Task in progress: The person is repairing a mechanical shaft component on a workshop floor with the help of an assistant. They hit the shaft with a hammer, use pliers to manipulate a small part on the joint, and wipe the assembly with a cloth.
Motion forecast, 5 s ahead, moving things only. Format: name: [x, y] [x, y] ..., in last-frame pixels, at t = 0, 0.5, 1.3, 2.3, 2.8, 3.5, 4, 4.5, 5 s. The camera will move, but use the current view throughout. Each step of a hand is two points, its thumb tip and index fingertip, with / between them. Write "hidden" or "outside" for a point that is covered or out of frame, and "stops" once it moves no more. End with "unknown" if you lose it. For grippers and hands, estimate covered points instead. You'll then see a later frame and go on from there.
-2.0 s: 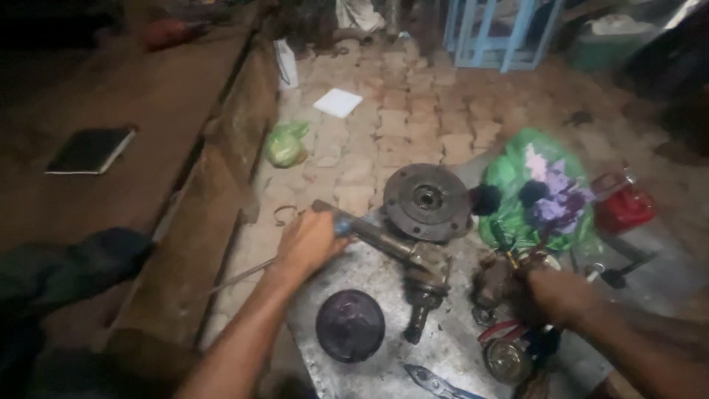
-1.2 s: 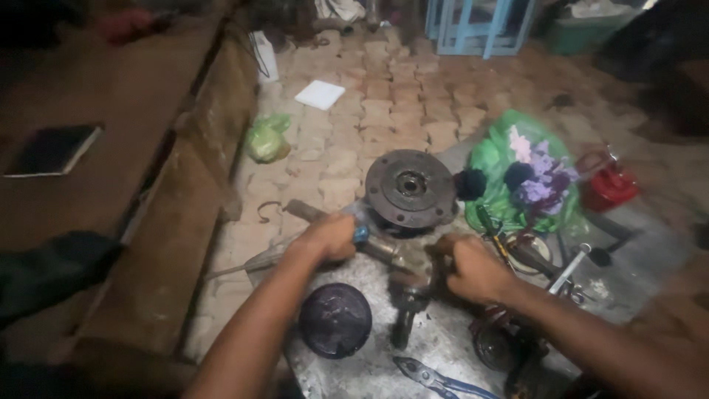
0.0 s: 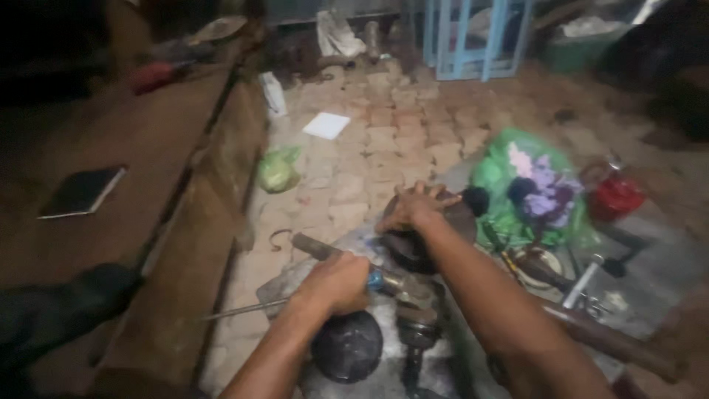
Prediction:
blue-handled screwdriver: [297, 299] [296, 299] [322, 338] [343, 292] stops
short dark metal cylinder: hidden [588, 190] [642, 263] [516, 284] [498, 363] [496, 358] [511, 310] [485, 353] [480, 286]
left hand: [359, 294]/[360, 281] [343, 296]/[358, 276] [360, 352]/[363, 344] [412, 364]/[427, 328] [413, 370]/[432, 327] [410, 355]/[428, 322] [412, 353]/[437, 327] [411, 362]/[434, 327] [416, 366]/[451, 321]
right hand: [382, 235]/[401, 186] [562, 204]/[582, 192] [645, 284]/[652, 271] [498, 301]/[491, 290] outside/[515, 387] outside/[516, 373] [503, 326]/[490, 290] [494, 374]/[480, 356] [461, 297]/[456, 284]

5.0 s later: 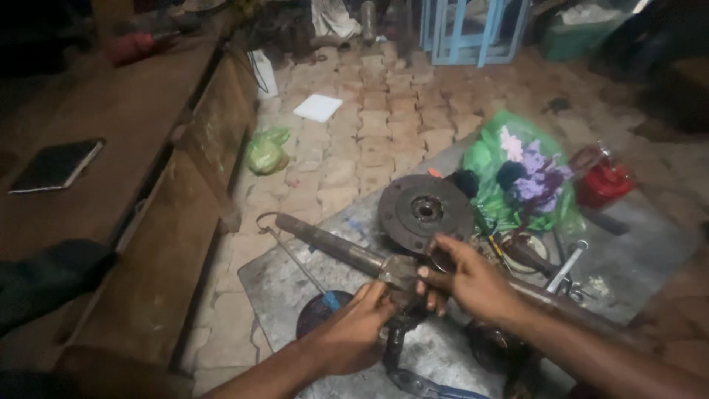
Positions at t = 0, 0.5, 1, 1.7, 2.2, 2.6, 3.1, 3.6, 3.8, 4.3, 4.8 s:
metal-handled sledge hammer: [548, 303] [548, 303] [548, 303] [545, 296] [576, 284] [531, 265] [539, 260] [549, 253] [560, 249] [533, 263] [522, 280]
short dark metal cylinder: [441, 263] [416, 270] [423, 264] [424, 278] [431, 273] [428, 275] [434, 277] [430, 273] [428, 276] [423, 272] [421, 279]
left hand: [374, 342]/[410, 298] [379, 345]/[402, 305] [416, 303]/[416, 256] [411, 299]/[422, 284] [421, 291]/[429, 286] [426, 290]/[426, 289] [425, 293]/[433, 287] [421, 295]/[427, 286] [410, 296]/[423, 288] [410, 292]/[425, 285] [407, 289]/[420, 279]
right hand: [421, 274]/[418, 261] [419, 285]/[401, 252] [424, 291]/[428, 247] [509, 301]/[516, 278] [525, 287]/[523, 256] [488, 269]/[483, 252] [490, 264]/[486, 247] [494, 246]/[503, 232] [513, 242]/[520, 239] [480, 265]/[481, 259] [466, 277]/[470, 274]

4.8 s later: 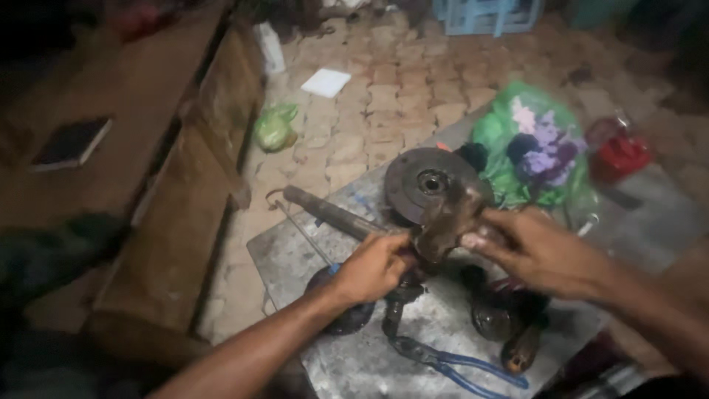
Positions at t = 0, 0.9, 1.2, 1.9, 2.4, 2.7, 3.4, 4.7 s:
metal-handled sledge hammer: [526, 247] [559, 181] [532, 219] [532, 227] [529, 231] [535, 249] [537, 267] [547, 264]
short dark metal cylinder: [424, 248] [420, 233] [408, 237] [407, 224] [408, 256] [377, 265] [374, 275] [376, 266]
left hand: [410, 258]/[424, 249] [414, 256]/[426, 250] [401, 255]/[418, 244] [413, 246]/[423, 234] [398, 272]/[417, 271] [364, 276]/[375, 264] [366, 286]/[365, 277] [377, 279]/[370, 263]
right hand: [470, 246]/[475, 244] [502, 161]/[489, 182] [471, 206]/[473, 202] [468, 223]/[480, 216] [472, 228]/[479, 210] [476, 252]/[479, 240] [477, 262]/[460, 224] [428, 295]/[441, 278]

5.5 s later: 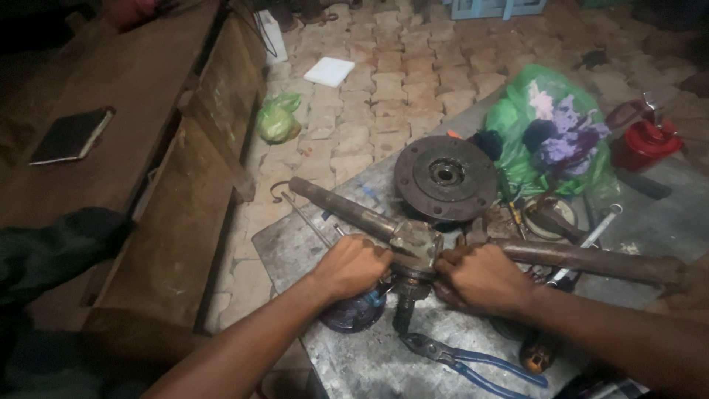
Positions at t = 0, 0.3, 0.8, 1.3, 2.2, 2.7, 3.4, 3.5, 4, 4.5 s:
metal-handled sledge hammer: [565, 258] [565, 258] [562, 253] [562, 252] [560, 252] [581, 228] [564, 239] [606, 202] [601, 220] [565, 236]
short dark metal cylinder: [385, 260] [387, 255] [417, 217] [432, 237] [443, 250] [445, 250] [443, 251] [442, 251] [439, 243] [439, 243]
left hand: [385, 270]/[380, 261] [386, 269]/[381, 257] [423, 245]/[435, 235] [429, 263]/[446, 254] [433, 274]/[451, 271] [431, 272]/[449, 272] [434, 272]/[447, 273] [429, 271]/[442, 268] [433, 267]/[452, 260] [436, 270]/[448, 268]
right hand: [437, 290]/[446, 268] [449, 285]/[462, 272] [508, 269]/[522, 250] [514, 255]/[520, 245] [507, 263]/[499, 244] [515, 239]/[519, 220] [496, 238]/[499, 229] [516, 215]/[513, 211] [517, 215]/[517, 203] [487, 239]/[508, 242]

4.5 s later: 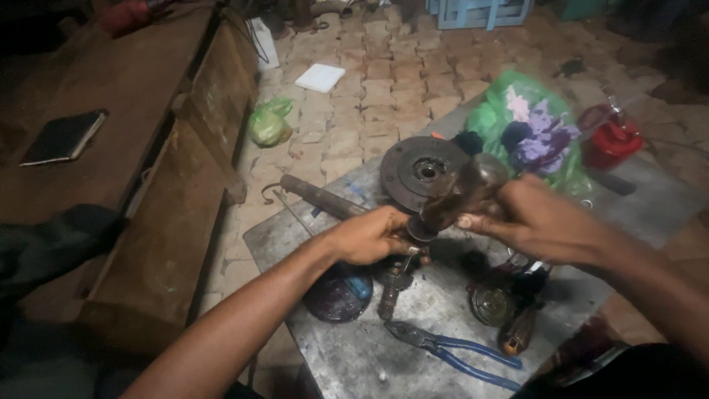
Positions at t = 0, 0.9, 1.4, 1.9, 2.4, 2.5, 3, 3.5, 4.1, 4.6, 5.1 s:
metal-handled sledge hammer: [535, 219] [531, 245] [536, 223] [528, 216] [517, 207] [513, 210] [514, 217] [543, 203] [584, 171] [555, 209] [517, 218]
short dark metal cylinder: [421, 229] [408, 215] [424, 230] [412, 225] [420, 226] [418, 228] [422, 230] [419, 222] [420, 227] stops
left hand: [418, 255]/[430, 253] [397, 236]/[417, 220] [417, 253]/[433, 243] [407, 248]/[426, 236] [417, 248]/[433, 239] [417, 247]/[433, 239] [417, 248]/[431, 242] [413, 246]/[430, 237] stops
right hand: [465, 224]/[486, 228] [466, 259]/[471, 249] [479, 224]/[490, 225] [475, 216]/[495, 223] [465, 209]/[480, 213] [460, 212]/[473, 215] [466, 220]/[480, 221] [484, 197]/[488, 199] [509, 183]/[519, 181] [495, 210]/[512, 210] [459, 221]/[475, 226]

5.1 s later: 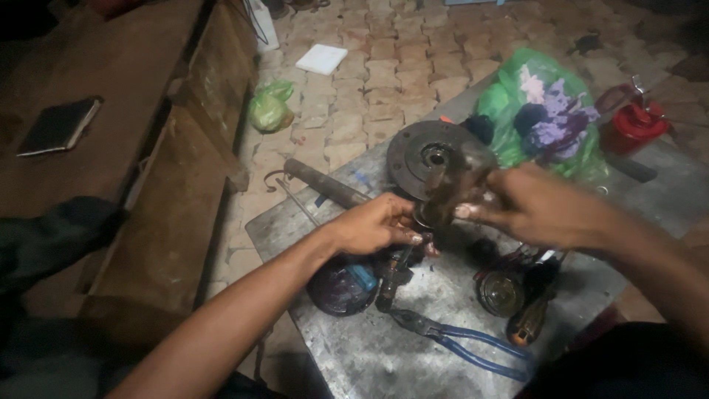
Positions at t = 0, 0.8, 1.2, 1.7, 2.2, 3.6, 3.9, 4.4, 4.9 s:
blue-handled screwdriver: [318, 227] [318, 227] [318, 227] [318, 227] [318, 227] [318, 227] [318, 227] [318, 227] [305, 247]
metal-handled sledge hammer: [530, 208] [568, 196] [544, 192] [576, 132] [535, 197] [560, 239] stops
short dark metal cylinder: [425, 219] [423, 215] [418, 216] [416, 216] [415, 212] [401, 200] [417, 197] [451, 262] [457, 259]
left hand: [418, 243]/[438, 232] [414, 240]/[430, 229] [412, 241]/[428, 228] [409, 243]/[423, 232] [408, 239]/[424, 228] [399, 208]/[404, 200] [388, 237]/[401, 224] [330, 267]/[344, 248] [320, 247]/[310, 216]
right hand: [468, 212]/[484, 217] [502, 193]/[506, 193] [480, 195]/[499, 201] [484, 191]/[489, 198] [470, 204]/[470, 200] [409, 210]/[412, 207] [417, 218]/[432, 181] [471, 285]/[453, 273] [481, 285]/[479, 265]

